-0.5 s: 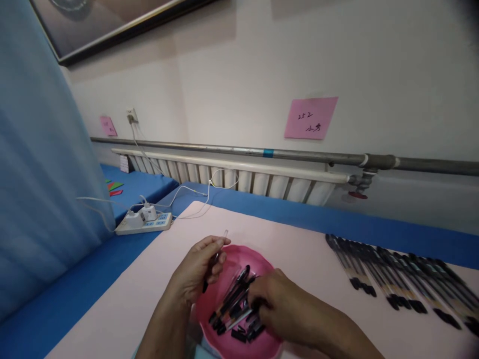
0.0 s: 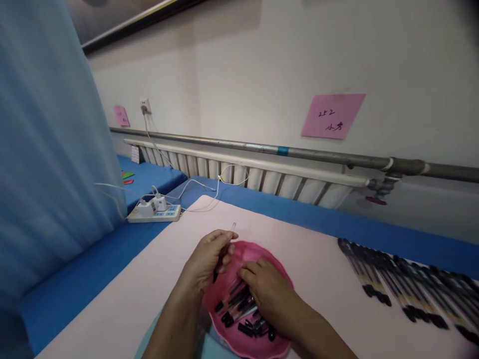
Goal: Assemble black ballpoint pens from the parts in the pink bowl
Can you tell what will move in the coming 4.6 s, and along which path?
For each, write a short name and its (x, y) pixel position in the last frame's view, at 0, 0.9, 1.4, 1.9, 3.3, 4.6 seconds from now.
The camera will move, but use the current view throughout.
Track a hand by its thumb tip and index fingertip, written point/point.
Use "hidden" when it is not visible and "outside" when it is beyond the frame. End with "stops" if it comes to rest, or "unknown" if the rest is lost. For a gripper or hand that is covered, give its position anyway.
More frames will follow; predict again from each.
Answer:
clear pen barrel with black end: (225, 251) (224, 252) (224, 252) (227, 253) (227, 254) (245, 262)
left hand: (236, 231)/(236, 236) (234, 231)/(235, 236) (235, 232)/(235, 236) (236, 235)/(237, 238) (236, 232)/(237, 236) (257, 247)/(262, 249)
right hand: (249, 280)/(240, 282) (258, 273)/(252, 278) (260, 284)/(257, 296) (245, 290)/(243, 293) (229, 291)/(233, 289) (302, 225)/(298, 228)

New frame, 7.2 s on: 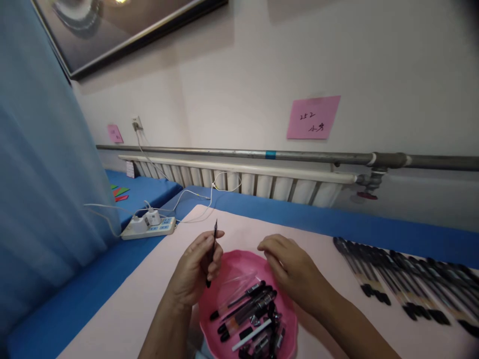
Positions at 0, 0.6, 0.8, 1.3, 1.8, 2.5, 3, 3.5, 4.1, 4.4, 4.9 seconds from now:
clear pen barrel with black end: (212, 259) (207, 256) (207, 255) (210, 257) (232, 274) (244, 278) (248, 277) (251, 277) (250, 278) (230, 267) (228, 267)
black ink refill: (214, 242) (209, 239) (208, 241) (212, 244) (242, 256) (256, 258) hidden hidden hidden hidden hidden
black pen grip: hidden hidden hidden hidden (269, 240) (266, 241) (265, 242) (263, 250) (259, 250) (238, 240) (238, 240)
left hand: (214, 236)/(222, 234) (207, 234)/(215, 229) (208, 234)/(216, 229) (214, 236)/(220, 232) (242, 255)/(248, 255) (255, 263)/(261, 264) (258, 260)/(262, 264) (261, 259)/(261, 267) (255, 255)/(256, 258) (237, 240)/(244, 242) (234, 241)/(241, 246)
right hand: (270, 253)/(258, 254) (285, 309)/(283, 324) (273, 307)/(270, 318) (274, 319)/(268, 321) (271, 238)/(264, 232) (268, 239)/(269, 234) (264, 243)/(264, 245) (266, 238)/(258, 241) (253, 246)/(242, 248) (265, 258)/(261, 261) unknown

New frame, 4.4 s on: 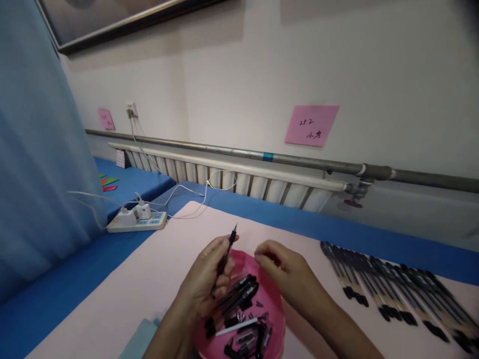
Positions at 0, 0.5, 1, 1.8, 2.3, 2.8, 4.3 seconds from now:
clear pen barrel with black end: (222, 265) (220, 265) (223, 266) (236, 277) (239, 277) (239, 278) (236, 274)
black pen grip: (232, 238) (232, 239) (236, 242) (252, 261) (254, 259) (253, 258) (249, 255)
left hand: (231, 238)/(237, 241) (228, 239)/(234, 244) (232, 241)/(234, 250) (247, 257)/(251, 268) (246, 257)/(252, 268) (247, 254)/(248, 263) (246, 252)/(248, 262)

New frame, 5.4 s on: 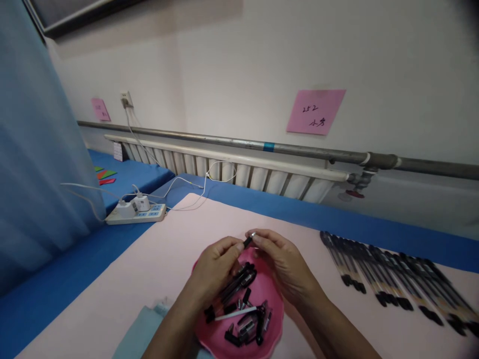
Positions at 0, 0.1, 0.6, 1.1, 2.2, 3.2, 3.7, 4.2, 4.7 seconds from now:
clear pen barrel with black end: (231, 260) (226, 256) (214, 249) (217, 253) (235, 260) (311, 256) (322, 255) (326, 257) (326, 257)
black pen grip: (247, 241) (239, 235) (226, 228) (229, 232) hidden hidden hidden hidden hidden
silver pen tip: (253, 234) (245, 228) (230, 220) (234, 224) hidden hidden hidden hidden hidden
clear and black pen cap: hidden hidden hidden hidden (251, 236) (313, 238) (318, 238) stops
thin white tube: (236, 313) (236, 313) (236, 313) (229, 287) (234, 290) stops
left hand: (243, 243)/(244, 253) (236, 238)/(238, 247) (223, 231)/(229, 237) (228, 233)/(229, 242) (240, 238)/(245, 253) (332, 249)/(320, 244) (334, 243)/(320, 234) (378, 349)/(388, 351) (220, 216)/(215, 217)
right hand: (253, 235)/(248, 232) (252, 240)/(247, 239) (267, 315)/(264, 329) (254, 297)/(235, 297) (252, 237)/(253, 225) (315, 319)/(299, 313) (304, 311)/(295, 302) unknown

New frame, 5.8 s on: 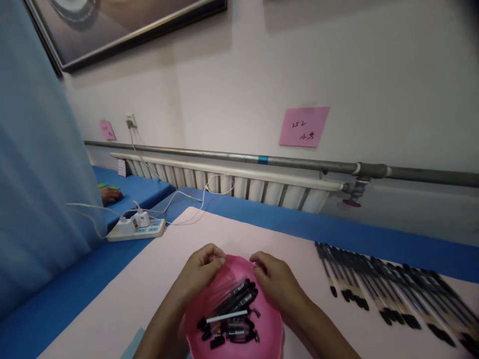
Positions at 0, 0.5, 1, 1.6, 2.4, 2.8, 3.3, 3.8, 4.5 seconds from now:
pink bowl: (234, 312) (235, 302) stops
thin white tube: (227, 316) (227, 316) (227, 316) (227, 316) (229, 304) (237, 288) (230, 325) stops
clear pen barrel with black end: hidden hidden hidden (234, 280) (209, 249) (209, 251) (207, 251) (207, 250) (212, 256)
left hand: (225, 258)/(221, 263) (221, 258)/(221, 261) (227, 281)/(231, 282) (230, 277)/(229, 285) (212, 251)/(213, 247) (211, 251)/(212, 248) (209, 251)/(212, 247) (209, 251)/(212, 247) (214, 242)/(218, 246)
right hand: (254, 268)/(245, 265) (264, 262)/(253, 259) (264, 262)/(253, 259) (263, 263)/(253, 259) (239, 307)/(230, 303) (247, 289)/(242, 293) (244, 300)/(244, 315) (239, 295)/(233, 301) (237, 304)/(232, 303)

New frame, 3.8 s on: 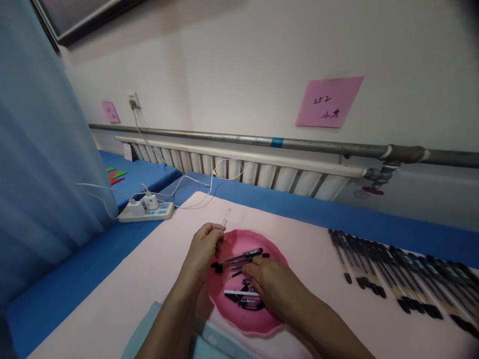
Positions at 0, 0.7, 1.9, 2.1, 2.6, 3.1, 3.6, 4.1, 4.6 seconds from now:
clear pen barrel with black end: (221, 233) (226, 239) (221, 239) (220, 240) (225, 243) (242, 250) (243, 250) (246, 256) (233, 257)
black ink refill: hidden hidden hidden hidden (249, 298) (302, 220) (298, 222) (267, 234) (230, 229)
left hand: (223, 234)/(225, 230) (229, 226)/(232, 230) (224, 221)/(228, 221) (223, 222)/(227, 222) (231, 226)/(233, 229) (251, 240)/(256, 243) (253, 241)/(258, 245) (257, 243)/(260, 250) (232, 224)/(236, 218)
right hand: (252, 277)/(246, 282) (250, 285)/(245, 283) (247, 273)/(240, 281) (255, 273)/(246, 284) (253, 287)/(239, 295) (295, 218)/(284, 225) (291, 220)/(281, 227) (268, 233)/(264, 237) (273, 242)/(270, 249)

